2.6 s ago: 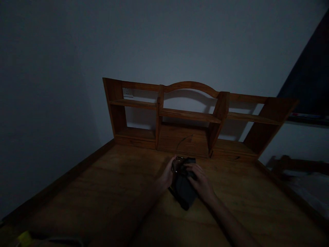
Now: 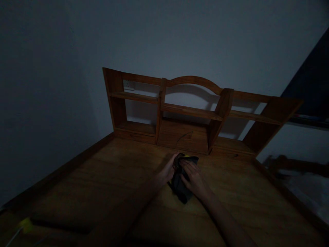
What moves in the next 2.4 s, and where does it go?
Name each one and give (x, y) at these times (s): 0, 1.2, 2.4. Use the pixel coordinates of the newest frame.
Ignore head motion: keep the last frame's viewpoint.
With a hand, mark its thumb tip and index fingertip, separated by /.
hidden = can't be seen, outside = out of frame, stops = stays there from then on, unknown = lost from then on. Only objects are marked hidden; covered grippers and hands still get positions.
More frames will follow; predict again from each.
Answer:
right hand: (183, 175)/(179, 164) (183, 175)/(181, 171) (182, 176)/(181, 167)

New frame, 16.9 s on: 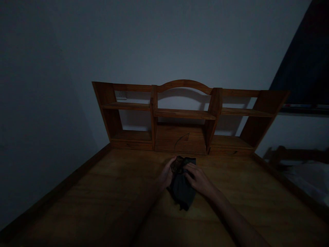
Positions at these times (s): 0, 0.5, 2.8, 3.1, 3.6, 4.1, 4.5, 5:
grey and yellow cleaning cloth: (183, 187) (183, 187) (179, 186) (179, 186) (181, 188) (184, 180) (182, 178) (184, 176)
left hand: (176, 158)/(180, 158) (176, 158)/(181, 159) (176, 159)/(177, 157) (179, 160)/(176, 154) (186, 175)/(180, 155) unknown

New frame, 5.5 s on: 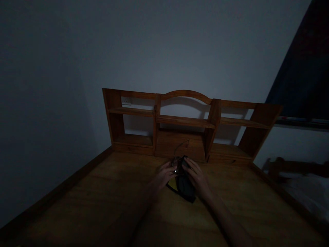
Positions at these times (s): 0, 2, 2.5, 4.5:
grey and yellow cleaning cloth: (184, 183) (183, 190) (184, 193) (181, 192)
right hand: (188, 173)/(182, 166) (184, 180)/(178, 175) (182, 180)/(180, 177) (186, 176)/(182, 171)

